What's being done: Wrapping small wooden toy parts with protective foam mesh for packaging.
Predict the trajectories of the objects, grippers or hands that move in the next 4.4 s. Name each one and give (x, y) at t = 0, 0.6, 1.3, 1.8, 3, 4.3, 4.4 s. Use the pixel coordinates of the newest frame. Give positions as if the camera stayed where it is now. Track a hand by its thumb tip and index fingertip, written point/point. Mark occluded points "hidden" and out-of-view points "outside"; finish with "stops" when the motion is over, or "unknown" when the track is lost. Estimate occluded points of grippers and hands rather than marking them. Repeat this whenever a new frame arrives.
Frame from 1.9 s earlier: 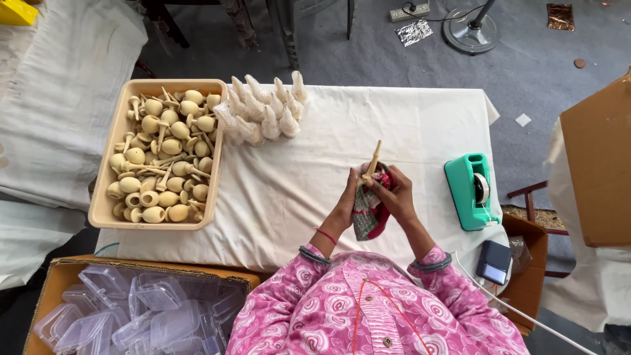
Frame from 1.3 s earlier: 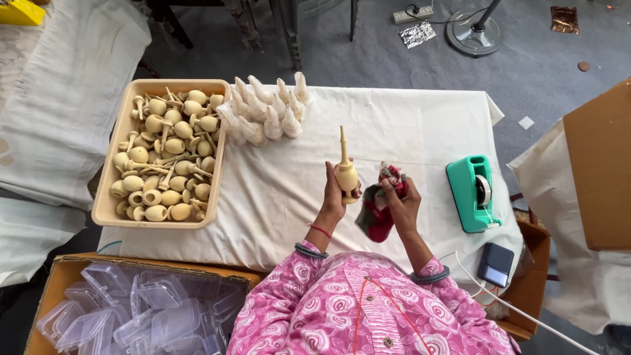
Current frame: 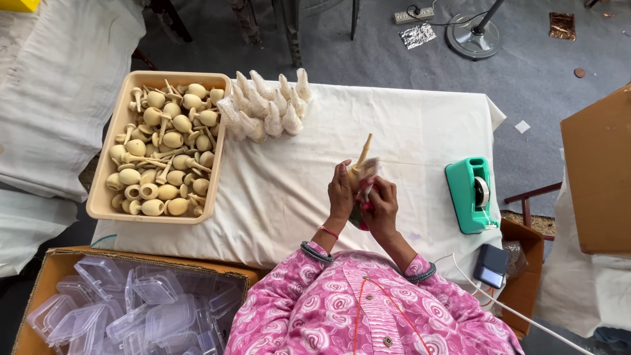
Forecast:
wooden toy with long spire: (356, 172) (357, 191) (344, 172) (358, 174) (361, 178) (362, 193) (361, 194)
red and green patterned cloth: (366, 193) (371, 204) (368, 205) (368, 200) (368, 206) (426, 211) (426, 211)
left hand: (341, 166)/(352, 162) (346, 166)/(368, 170) (326, 161)/(349, 170) (373, 181)/(356, 170) (362, 186)/(363, 166) (370, 202)/(366, 181) (369, 203)/(361, 181)
right hand: (361, 199)/(364, 187) (363, 180)/(362, 174) (370, 196)/(374, 182) (361, 195)/(371, 185) (375, 172)/(366, 180) (364, 186)/(356, 183) (362, 186)/(355, 183)

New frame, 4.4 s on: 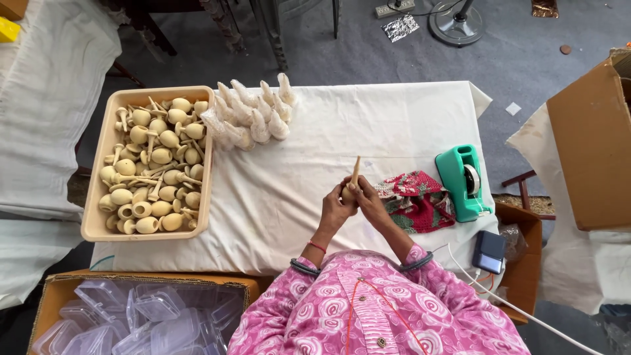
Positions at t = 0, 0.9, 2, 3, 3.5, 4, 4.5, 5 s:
wooden toy with long spire: (351, 192) (349, 183) (339, 172) (341, 182) stops
clear plastic wrapping sheet: hidden hidden hidden hidden hidden hidden (364, 203) (362, 220)
left hand: (360, 201)/(350, 179) (356, 193)/(340, 179) (335, 186)/(317, 169) (343, 226)/(340, 223) (343, 232)/(339, 227) (330, 221)/(328, 216) (328, 206)/(338, 194) (345, 206)/(340, 201)
right hand: (351, 185)/(344, 182) (356, 209)/(358, 197) (447, 289)/(445, 287) (491, 253)/(502, 234) (496, 258)/(499, 255) unknown

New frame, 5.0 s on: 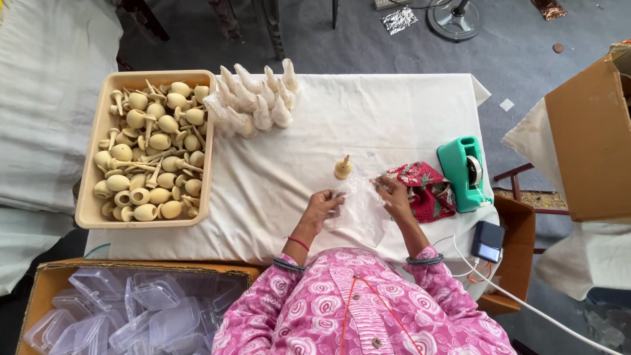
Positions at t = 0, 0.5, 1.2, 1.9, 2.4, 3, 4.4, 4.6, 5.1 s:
clear plastic wrapping sheet: (359, 207) (335, 196) (349, 204) (343, 200) (339, 205) (341, 212) (333, 219) stops
left hand: (342, 193)/(337, 189) (328, 180)/(329, 185) (324, 195)/(318, 195) (319, 195)/(308, 180) (303, 174)/(302, 182) (303, 191)/(300, 197) (335, 214)/(331, 196) (337, 216)/(331, 196) (344, 213)/(332, 193)
right hand: (375, 184)/(377, 185) (373, 188)/(377, 180) (368, 180)/(366, 190) (370, 175)/(370, 188) (380, 186)/(380, 183) (376, 189)/(382, 176) (341, 215)/(340, 198) (340, 215)/(340, 196) (344, 184)/(355, 166)

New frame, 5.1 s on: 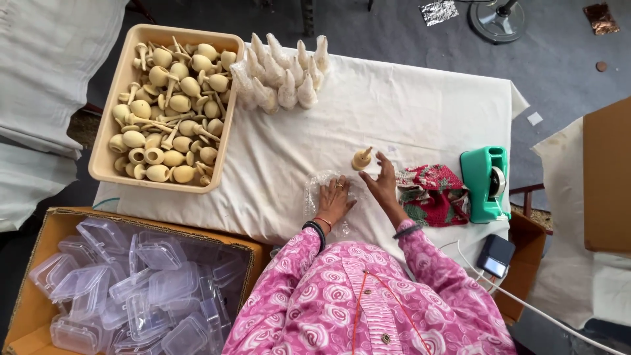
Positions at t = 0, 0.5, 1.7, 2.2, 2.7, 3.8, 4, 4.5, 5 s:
wooden toy with long spire: (362, 158) (372, 142) stops
clear plastic wrapping sheet: (346, 204) (346, 204) (348, 199) (351, 196) (350, 194) (375, 186) (362, 193) (355, 187) (361, 193)
left hand: (356, 200)/(347, 179) (357, 207)/(351, 178) (355, 206)/(349, 178) (350, 203)/(347, 176) (336, 170)/(329, 160) (368, 207)/(374, 194) (344, 188)/(356, 178) (328, 174)/(321, 158) (352, 187)/(339, 159)
right hand: (362, 171)/(377, 154) (367, 152)/(377, 133) (382, 174)/(389, 178) (353, 205)/(360, 186) (368, 183)/(378, 166) (364, 192)/(374, 172) (364, 191)/(375, 175) (365, 188)/(377, 173) (378, 192)/(387, 183)

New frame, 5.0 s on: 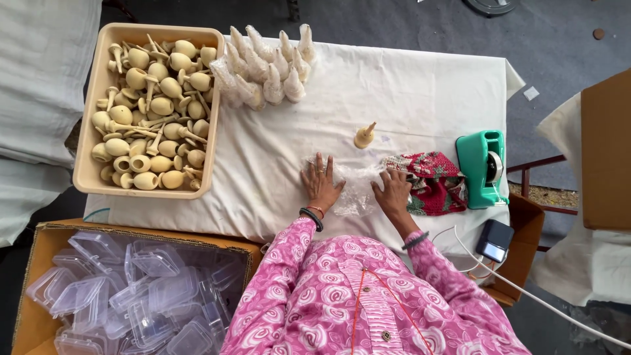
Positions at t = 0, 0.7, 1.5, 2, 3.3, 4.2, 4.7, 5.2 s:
wooden toy with long spire: (364, 137) (364, 137) (364, 137) (362, 135) (352, 176) (355, 170) (354, 168) (349, 168)
clear plastic wrapping sheet: (354, 187) (352, 187) (363, 182) (354, 186) (349, 185) (351, 179) (350, 178) (345, 177)
left hand: (345, 181)/(330, 155) (346, 186)/(335, 158) (356, 194)/(354, 165) (356, 201)/(352, 161) (328, 160)/(333, 151) (357, 176)/(355, 165) stops
right hand: (371, 185)/(379, 175) (362, 182)/(369, 159) (393, 180)/(390, 166) (354, 142)/(368, 120) (347, 185)/(346, 167) (391, 172)/(399, 159) (390, 170)/(392, 172) (393, 162)/(389, 157)

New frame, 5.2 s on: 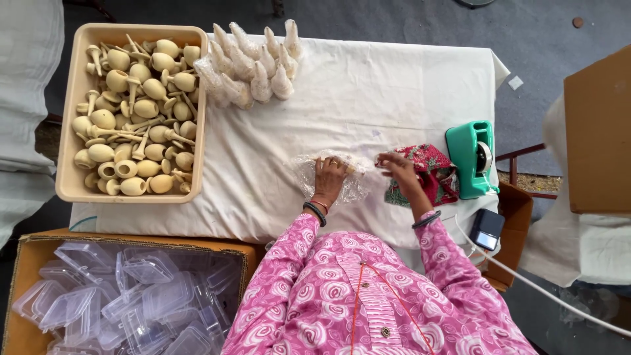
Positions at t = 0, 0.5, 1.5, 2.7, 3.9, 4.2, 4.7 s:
left hand: (348, 174)/(344, 165) (350, 172)/(345, 162) (347, 174)/(343, 165) (315, 171)/(312, 163) (340, 184)/(350, 177) (351, 185)/(349, 180) (345, 182)/(348, 180)
right hand: (385, 159)/(381, 154) (378, 161)/(379, 162) (364, 185)/(377, 171) (352, 186)/(350, 182) (382, 183)/(381, 176) (343, 206)/(346, 194) (357, 180)/(361, 175)

